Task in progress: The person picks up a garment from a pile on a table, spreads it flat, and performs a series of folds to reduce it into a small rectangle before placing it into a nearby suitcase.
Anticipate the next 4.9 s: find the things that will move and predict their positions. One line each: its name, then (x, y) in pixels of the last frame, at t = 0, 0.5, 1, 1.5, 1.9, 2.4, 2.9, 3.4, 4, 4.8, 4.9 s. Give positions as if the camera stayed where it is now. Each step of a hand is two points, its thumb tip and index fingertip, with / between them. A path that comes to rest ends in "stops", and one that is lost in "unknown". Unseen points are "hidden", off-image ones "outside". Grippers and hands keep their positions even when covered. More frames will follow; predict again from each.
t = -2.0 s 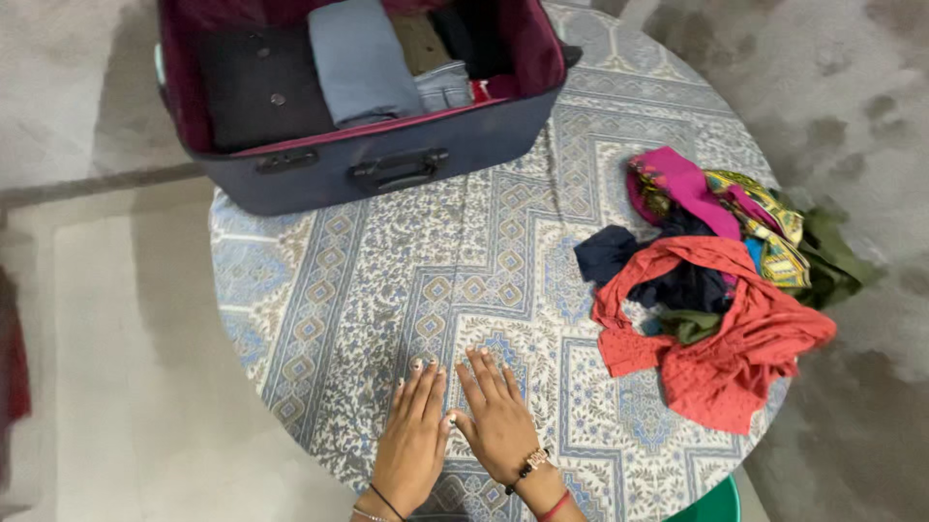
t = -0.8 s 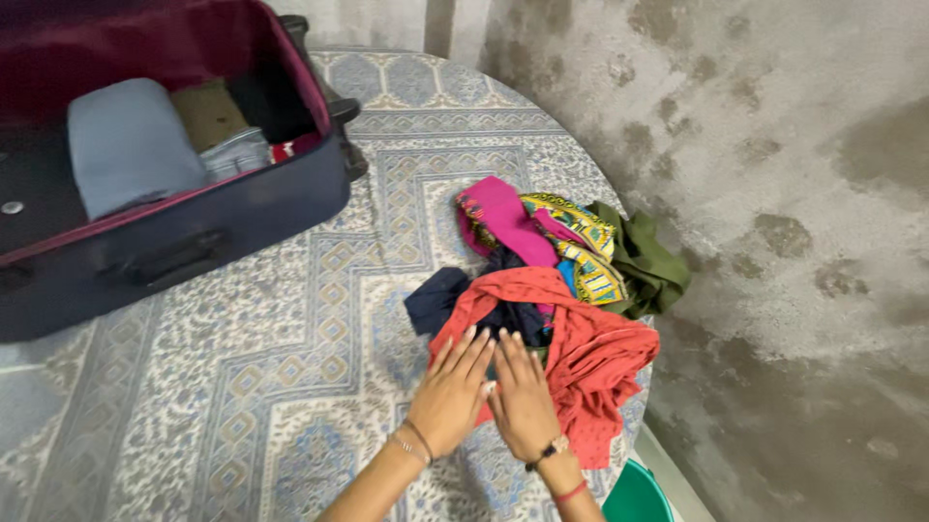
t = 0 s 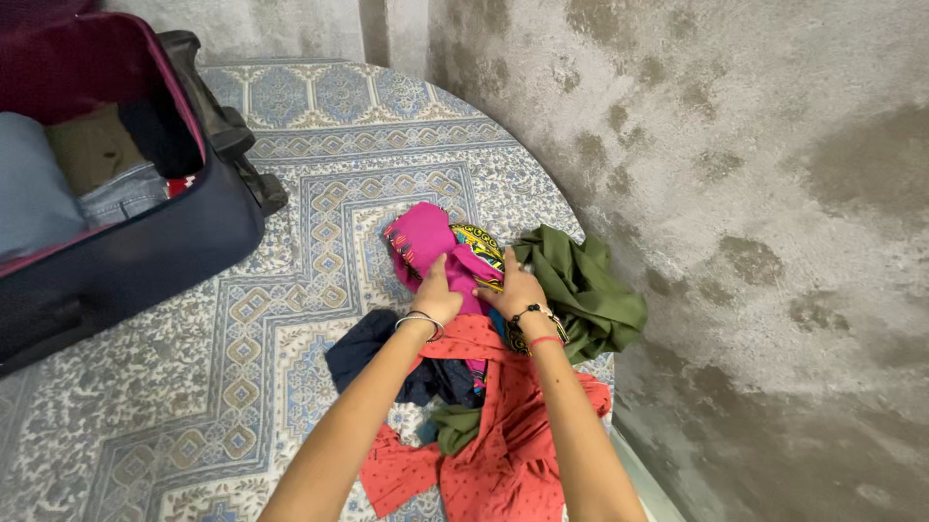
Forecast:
pink and yellow patterned garment: (457, 261) (431, 264) (283, 387) outside outside outside outside outside outside outside outside
left hand: (458, 288)/(442, 246) (424, 267)/(400, 234) (270, 413)/(240, 369) outside outside outside outside/(99, 512) outside outside outside outside
right hand: (476, 293)/(510, 247) (451, 269)/(440, 245) (313, 361)/(305, 343) outside/(232, 511) outside/(287, 521) outside/(202, 494) outside outside outside outside outside

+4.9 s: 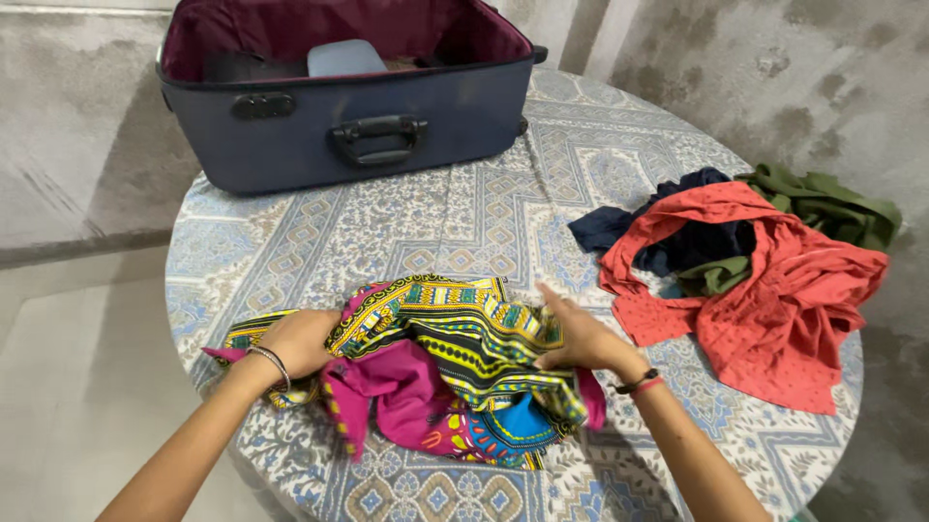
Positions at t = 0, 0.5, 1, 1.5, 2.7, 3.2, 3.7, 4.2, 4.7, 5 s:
pink and yellow patterned garment: (431, 365) (465, 206) (454, 273) (438, 296) (430, 329) (417, 318) (418, 316) (412, 310) (434, 296) (419, 306)
left hand: (340, 352)/(337, 329) (327, 183)/(331, 149) (306, 290)/(318, 276) (250, 323)/(257, 313) (346, 232)/(333, 236) (252, 200)/(245, 186) (246, 200)/(261, 185) (259, 255)/(238, 211) (230, 353)/(215, 342) (180, 390)/(174, 371)
right hand: (539, 363)/(540, 285) (634, 157)/(644, 144) (630, 336)/(618, 309) (515, 365)/(513, 348) (521, 228)/(540, 229) (592, 193)/(591, 184) (601, 196)/(600, 192) (522, 229)/(520, 205) (404, 414)/(394, 381) (437, 416)/(413, 391)

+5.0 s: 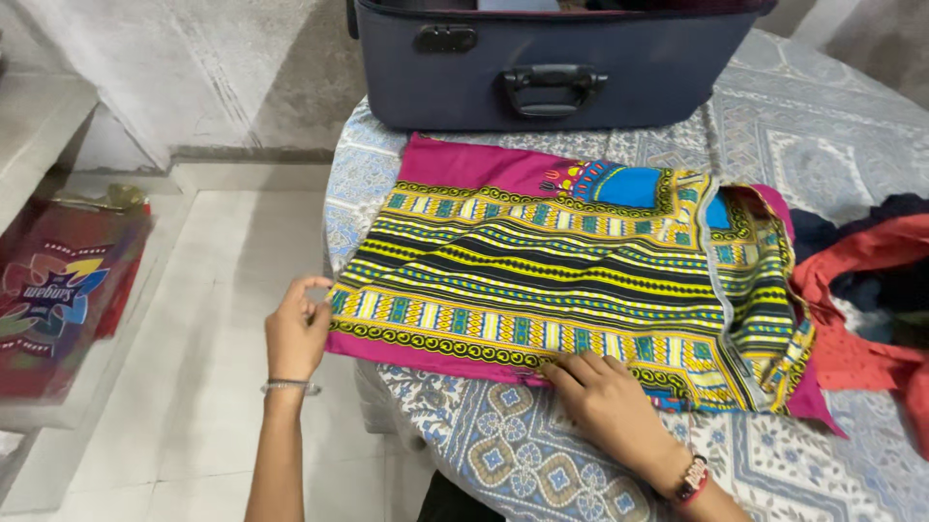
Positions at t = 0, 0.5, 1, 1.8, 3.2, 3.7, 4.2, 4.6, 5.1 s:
pink and yellow patterned garment: (569, 278) (564, 286) (562, 285) (590, 299) (537, 295) (527, 291) (544, 291) (558, 286) (583, 294)
left hand: (328, 303)/(326, 285) (515, 432)/(525, 396) (563, 417)/(570, 401) (570, 435)/(583, 419) (733, 268)/(725, 266) (711, 271)/(720, 245) (730, 276)/(733, 246) (781, 406)/(734, 365) (757, 394)/(739, 384)
right hand: (567, 398)/(548, 366) (610, 419)/(592, 396) (788, 411)/(786, 389) (896, 504)/(882, 495) (746, 276)/(734, 274) (753, 220)/(773, 200) (787, 261)/(786, 255) (811, 396)/(834, 404) (844, 408)/(846, 407)

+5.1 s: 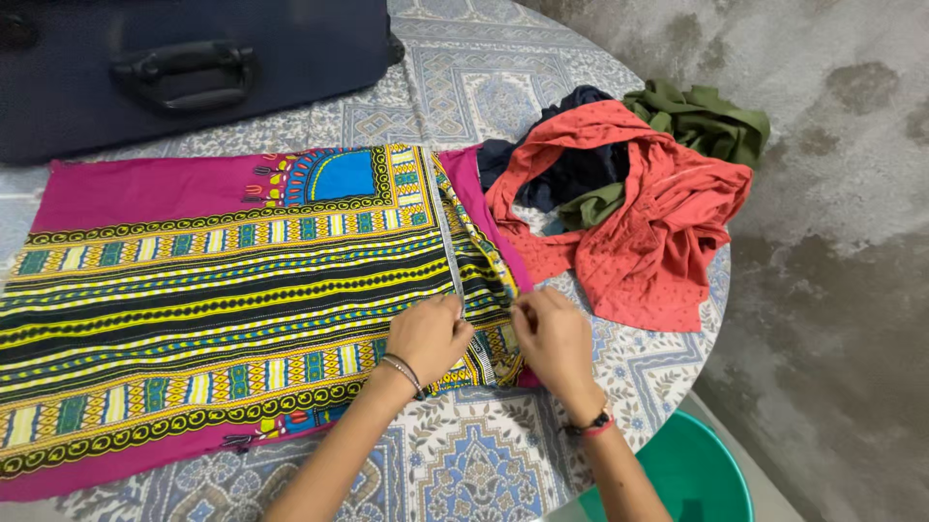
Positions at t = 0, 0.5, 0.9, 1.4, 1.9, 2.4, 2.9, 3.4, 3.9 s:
pink and yellow patterned garment: (261, 302) (267, 303) (273, 302) (272, 304) (256, 307) (250, 315) (249, 314) (245, 316) (285, 301)
left hand: (464, 324)/(453, 321) (493, 357)/(484, 312) (474, 395)/(494, 347) (327, 435)/(367, 397) (232, 463)/(242, 434) (110, 476)/(135, 442) (24, 470)/(22, 463) outside (142, 377)/(110, 327)
right hand: (514, 311)/(519, 308) (529, 323)/(526, 302) (552, 331)/(553, 308) (482, 394)/(474, 377) (395, 441)/(381, 413) (326, 434)/(318, 419) (315, 428)/(305, 413) (280, 431)/(271, 404) (271, 325)/(257, 277)

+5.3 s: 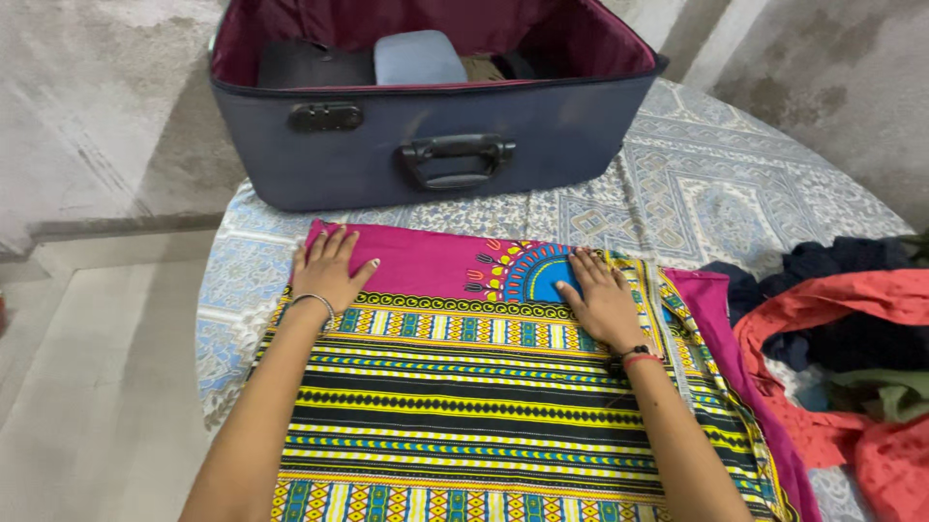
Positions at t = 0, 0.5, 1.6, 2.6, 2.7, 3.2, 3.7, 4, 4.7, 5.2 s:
pink and yellow patterned garment: (515, 399) (495, 404) (512, 418) (524, 436) (525, 434) (531, 439) (527, 439) (523, 441) (524, 433) (527, 431)
left hand: (375, 264)/(352, 231) (398, 273)/(380, 238) outside/(553, 462) outside outside outside outside outside outside outside
right hand: (560, 286)/(574, 253) (586, 282)/(618, 257) (637, 504)/(636, 439) outside outside outside outside outside outside outside

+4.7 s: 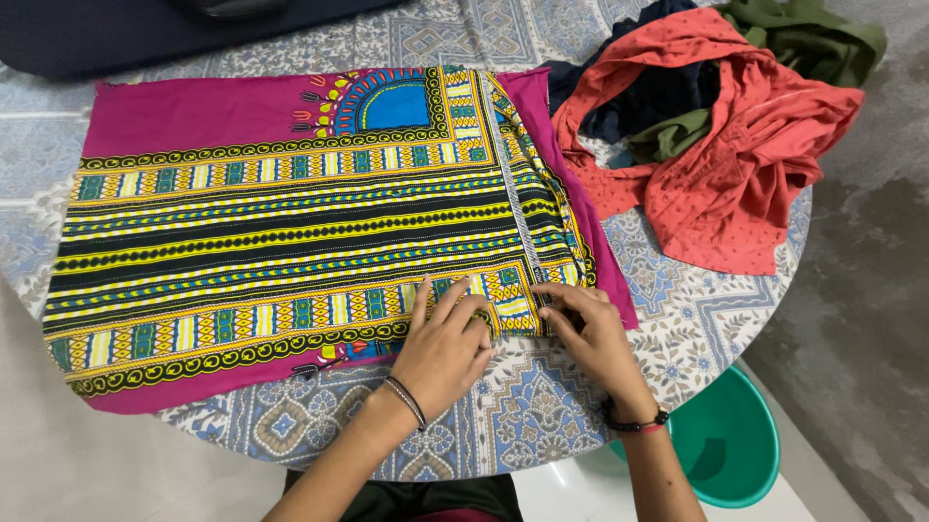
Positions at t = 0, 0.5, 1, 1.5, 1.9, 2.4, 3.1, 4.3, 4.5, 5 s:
pink and yellow patterned garment: (337, 232) (338, 230) (340, 232) (337, 236) (336, 233) (331, 236) (313, 232) (315, 241) (307, 244) (292, 250)
left hand: (490, 354)/(478, 347) (490, 349)/(484, 332) (494, 348)/(481, 341) (498, 357)/(485, 350) (450, 361)/(441, 346) (342, 370)/(332, 363) (314, 380)/(308, 369) (185, 387)/(199, 359) (137, 382)/(134, 370) (5, 384)/(17, 361)
right hand: (541, 312)/(535, 288) (541, 312)/(536, 289) (542, 317)/(535, 296) (535, 337)/(530, 316) (512, 356)/(507, 346) (442, 357)/(436, 345) (417, 370)/(421, 363) (293, 387)/(279, 369) (273, 385)/(260, 372) (180, 388)/(150, 350)

